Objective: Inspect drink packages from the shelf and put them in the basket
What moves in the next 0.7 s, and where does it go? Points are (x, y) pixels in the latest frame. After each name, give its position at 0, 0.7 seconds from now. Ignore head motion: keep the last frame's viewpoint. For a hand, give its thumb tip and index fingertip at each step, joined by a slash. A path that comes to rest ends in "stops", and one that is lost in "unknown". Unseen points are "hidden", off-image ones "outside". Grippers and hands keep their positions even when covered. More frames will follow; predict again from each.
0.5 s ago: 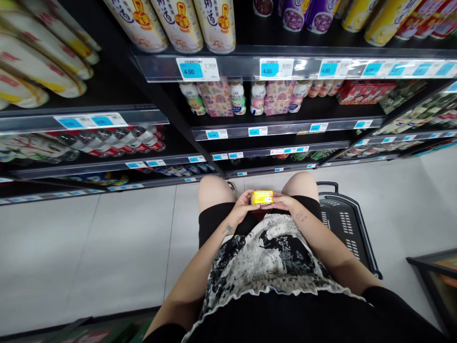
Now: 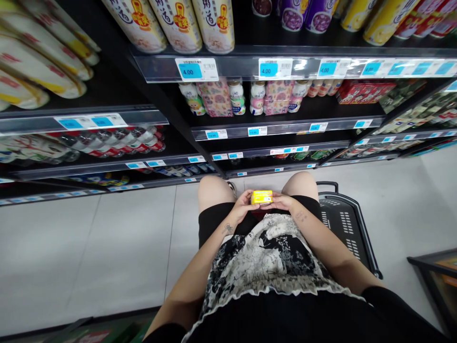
yellow and pink drink carton: (262, 198) (246, 192)
left hand: (260, 206)/(255, 194) (245, 192)/(255, 193)
right hand: (270, 200)/(260, 197) (267, 189)/(259, 186)

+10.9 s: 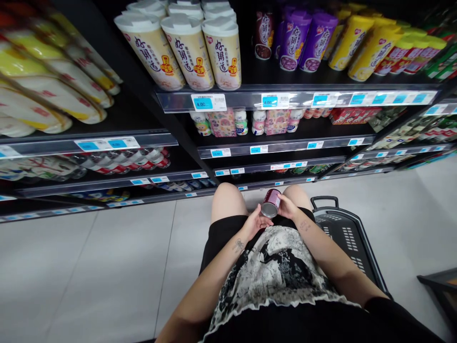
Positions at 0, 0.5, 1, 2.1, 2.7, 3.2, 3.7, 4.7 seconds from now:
maroon porridge can: (271, 203) (271, 208) (270, 208) (270, 213) (269, 213) (268, 215) (268, 207) (264, 43)
left hand: (258, 205)/(271, 217) (258, 203)/(274, 225) (257, 206)/(265, 222) (259, 209)/(254, 217) (258, 208)/(255, 215) (258, 208)/(273, 217) (267, 217)/(264, 203) (254, 205)/(258, 204)

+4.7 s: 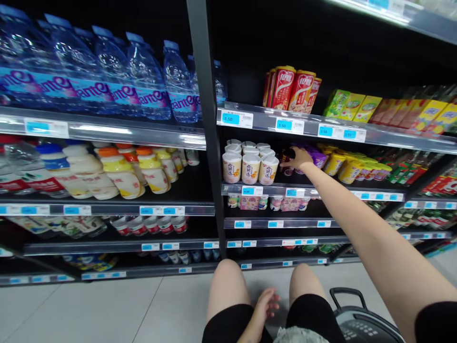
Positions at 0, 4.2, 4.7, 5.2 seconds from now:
left hand: (273, 291)/(276, 290) outside/(325, 337) (344, 327)/(350, 308) (336, 324)/(340, 306)

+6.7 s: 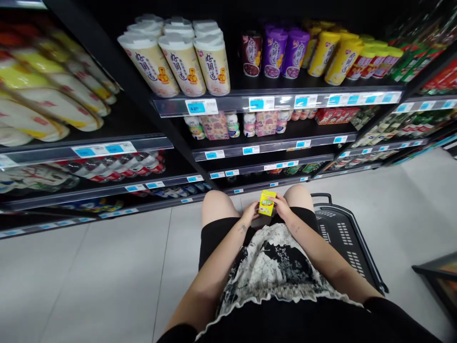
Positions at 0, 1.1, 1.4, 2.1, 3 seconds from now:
right hand: (267, 198)/(269, 196) (263, 206)/(263, 195) (260, 205)/(266, 197) (259, 204)/(267, 196) (267, 196)/(269, 198)

